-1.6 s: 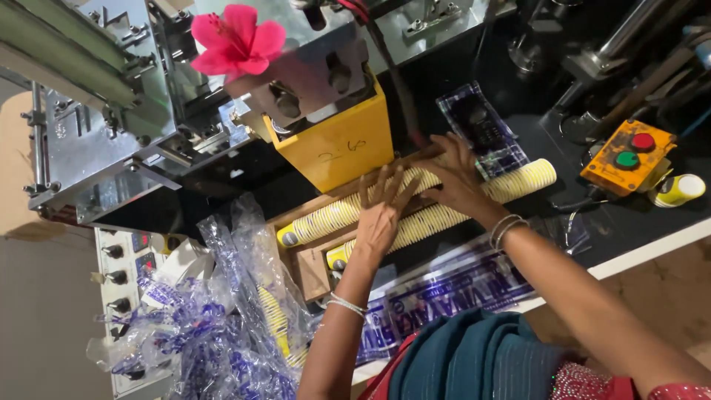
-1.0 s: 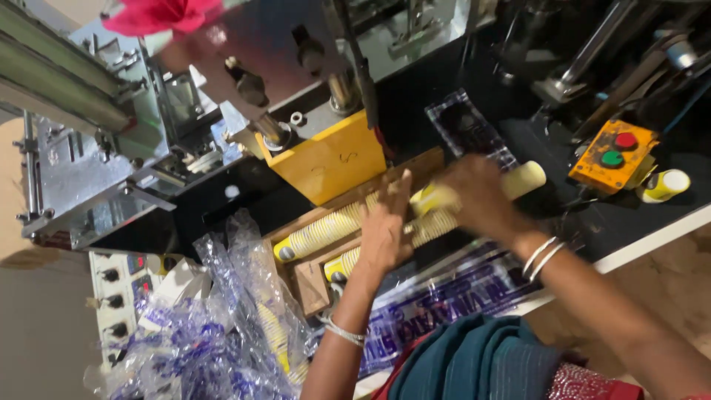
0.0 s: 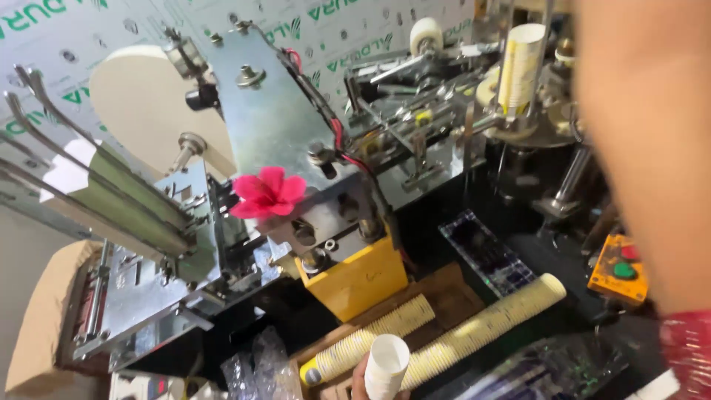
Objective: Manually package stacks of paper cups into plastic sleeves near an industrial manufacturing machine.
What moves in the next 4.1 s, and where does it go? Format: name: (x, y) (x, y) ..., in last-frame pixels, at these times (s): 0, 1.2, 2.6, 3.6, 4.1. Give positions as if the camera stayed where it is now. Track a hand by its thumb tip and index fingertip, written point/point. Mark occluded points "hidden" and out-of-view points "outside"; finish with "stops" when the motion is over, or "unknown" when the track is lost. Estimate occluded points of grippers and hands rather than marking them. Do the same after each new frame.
clear plastic sleeve with blue print: hidden hidden outside (408, 386) outside
left hand: (406, 384)/(373, 349) outside outside outside outside
right hand: (502, 22)/outside (551, 330)/(559, 315) outside (480, 307)/(486, 313) (534, 337)/(545, 333)

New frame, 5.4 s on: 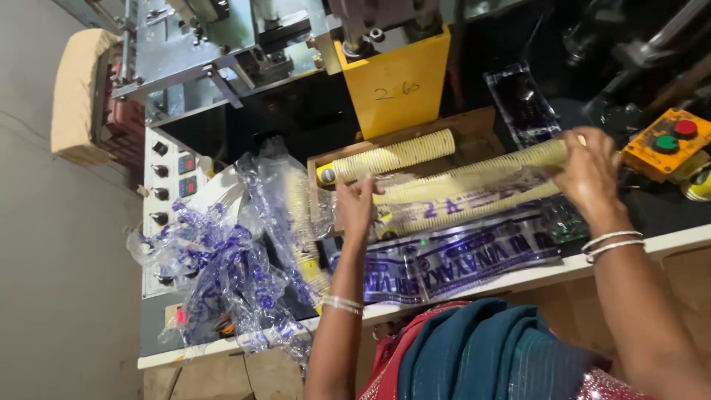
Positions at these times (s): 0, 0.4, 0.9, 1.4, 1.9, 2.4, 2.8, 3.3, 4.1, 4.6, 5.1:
stack of yellow paper cups: (387, 157) (389, 164) (456, 200) (468, 263) (463, 268) (464, 240) (474, 223) (529, 132) (559, 297) (667, 333) outside
clear plastic sleeve with blue print: (467, 194) (411, 196) (407, 205) (449, 135) (463, 133) (457, 232) (464, 216) (497, 138) (517, 256) (602, 305) outside
left hand: (372, 176)/(362, 176) (347, 180)/(323, 180) (362, 163)/(372, 171) (371, 175)/(379, 174) (439, 228)/(455, 215) (489, 341)/(487, 328) (526, 298)/(540, 269) (585, 263)/(568, 250) (487, 187)/(498, 218) (498, 289)/(507, 279) (565, 173)/(578, 187)
right hand: (546, 167)/(560, 139) (447, 156)/(435, 126) (491, 224)/(465, 202) (463, 214)/(426, 204) (453, 216)/(439, 210) (498, 313)/(487, 288) (495, 278)/(499, 240) (546, 237)/(569, 178) (620, 232)/(576, 207) (639, 285)/(625, 264) (675, 149)/(704, 131)

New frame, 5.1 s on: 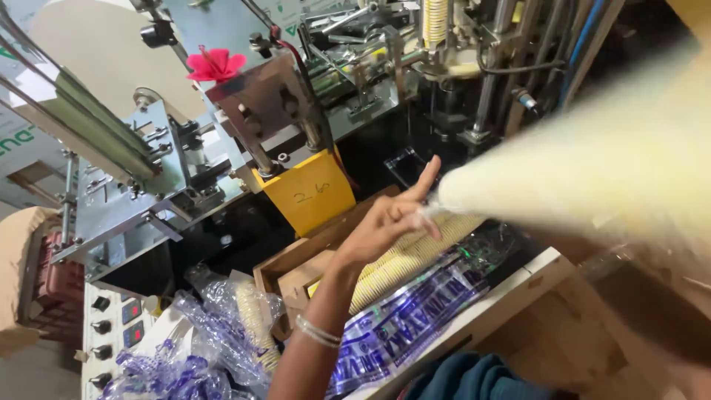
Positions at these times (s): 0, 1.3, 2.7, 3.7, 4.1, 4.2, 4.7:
stack of yellow paper cups: (578, 172) (432, 319) (299, 379) hidden hidden hidden hidden
stack of yellow paper cups: (256, 328) (256, 328) (256, 328) (209, 388) (309, 267) (338, 247) (306, 251)
clear plastic sleeve with blue print: (578, 172) (432, 314) (293, 377) hidden hidden hidden hidden
left hand: (421, 226)/(435, 233) (436, 292)/(426, 285) outside/(320, 381) outside (301, 352)/(289, 315) (307, 308)/(299, 277) (329, 283)/(326, 256)
right hand: (488, 192)/(493, 178) (474, 286)/(451, 275) (260, 314)/(257, 312) (214, 325)/(205, 318) (373, 208)/(371, 203) (397, 206)/(395, 201) (372, 250)/(373, 233)

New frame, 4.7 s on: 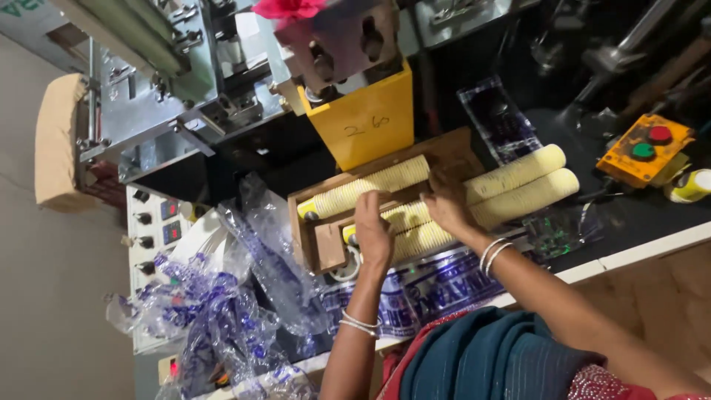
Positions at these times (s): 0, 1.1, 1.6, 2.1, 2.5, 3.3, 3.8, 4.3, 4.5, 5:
stack of yellow paper cups: (364, 188) (342, 182) stops
long stack of yellow paper cups: (480, 217) (464, 215) (419, 224) stops
clear plastic sleeve with blue print: (272, 267) (272, 267) (268, 275) (266, 342) (322, 255) (334, 263) (285, 283) (274, 276) stops
clear plastic sleeve with blue print: hidden hidden hidden hidden hidden (276, 308) (262, 325) (251, 340) (251, 336) (180, 393)
left hand: (381, 224)/(384, 195) (494, 230)/(512, 201) (291, 312)/(280, 298) outside/(192, 394) (287, 344)/(281, 330) (315, 331)/(310, 319) (289, 353)/(285, 341) (254, 354)/(240, 361) (262, 347)/(240, 353) outside
right hand: (431, 189)/(437, 170) (563, 187)/(577, 165) (389, 252)/(378, 240) (281, 286)/(264, 290) (283, 231)/(277, 238) (314, 210)/(301, 214) (267, 233)/(258, 241) (242, 323)/(196, 336) (235, 307)/(190, 324) (235, 322)/(188, 313)

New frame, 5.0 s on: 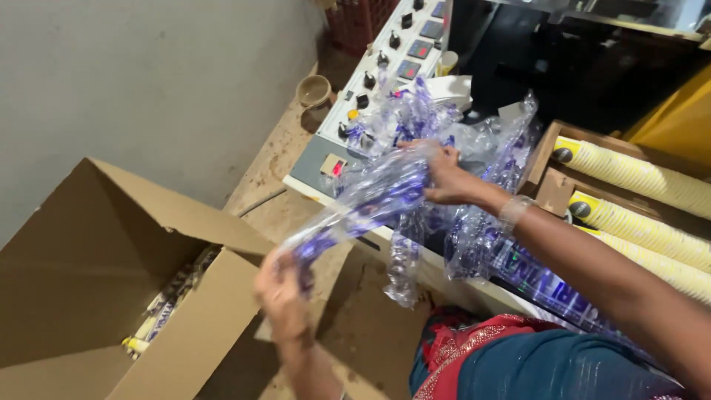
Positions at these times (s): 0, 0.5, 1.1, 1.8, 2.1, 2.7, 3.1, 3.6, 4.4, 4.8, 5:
stack of yellow paper cups: (633, 174) (633, 174) (633, 174) (633, 174) (636, 208) (705, 353) (676, 339) (637, 344) outside outside outside
clear plastic sleeve with blue print: (361, 206) (558, 204) (698, 304) (634, 311) (608, 301) outside outside outside outside outside outside
left hand: (282, 251)/(298, 250) (426, 225)/(429, 232) (557, 256)/(556, 235) (565, 250)/(559, 233) (570, 201)/(556, 200) (649, 249)/(648, 243) (674, 223)/(676, 216) (660, 286)/(691, 295) outside outside outside
right hand: (419, 200)/(399, 159) (680, 175)/(677, 182) outside (623, 306)/(625, 295) (671, 250)/(707, 219) outside/(707, 288) outside/(675, 263) (681, 301)/(652, 284) outside outside outside

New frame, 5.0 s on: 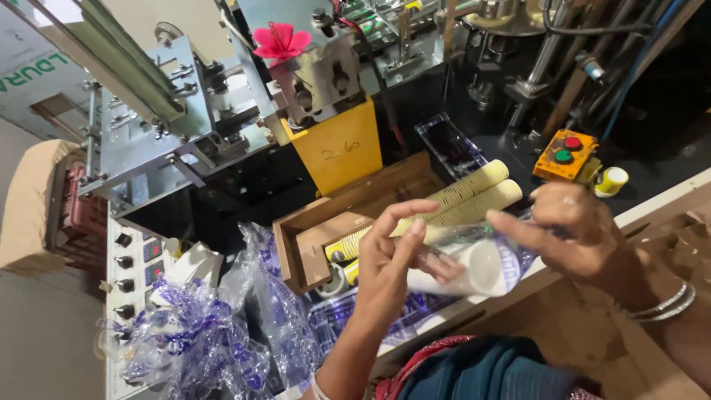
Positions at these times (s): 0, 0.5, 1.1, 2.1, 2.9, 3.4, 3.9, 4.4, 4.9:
stack of yellow paper cups: (467, 269) (564, 297) (503, 201) (480, 269) (333, 341) outside hidden hidden hidden
long stack of yellow paper cups: (444, 226) (444, 226) (444, 226) (444, 226) (444, 226) (444, 226) (424, 237) (424, 227) (353, 201)
clear plastic sleeve with blue print: (472, 261) (564, 286) (506, 196) (486, 269) (339, 332) outside hidden hidden hidden
left hand: (423, 233)/(431, 215) (528, 324)/(522, 345) (492, 162)/(509, 173) (473, 266)/(467, 262) (320, 368)/(282, 338) outside (343, 289)/(343, 266) (312, 272)/(314, 235) (318, 220)/(311, 194)
right hand: (519, 238)/(495, 225) (551, 238)/(552, 220) (574, 165)/(545, 156) (476, 306)/(472, 238) (369, 281)/(379, 290) (305, 283)/(300, 276) (500, 205)/(517, 180) (491, 163)/(498, 150) (420, 173)/(426, 158)

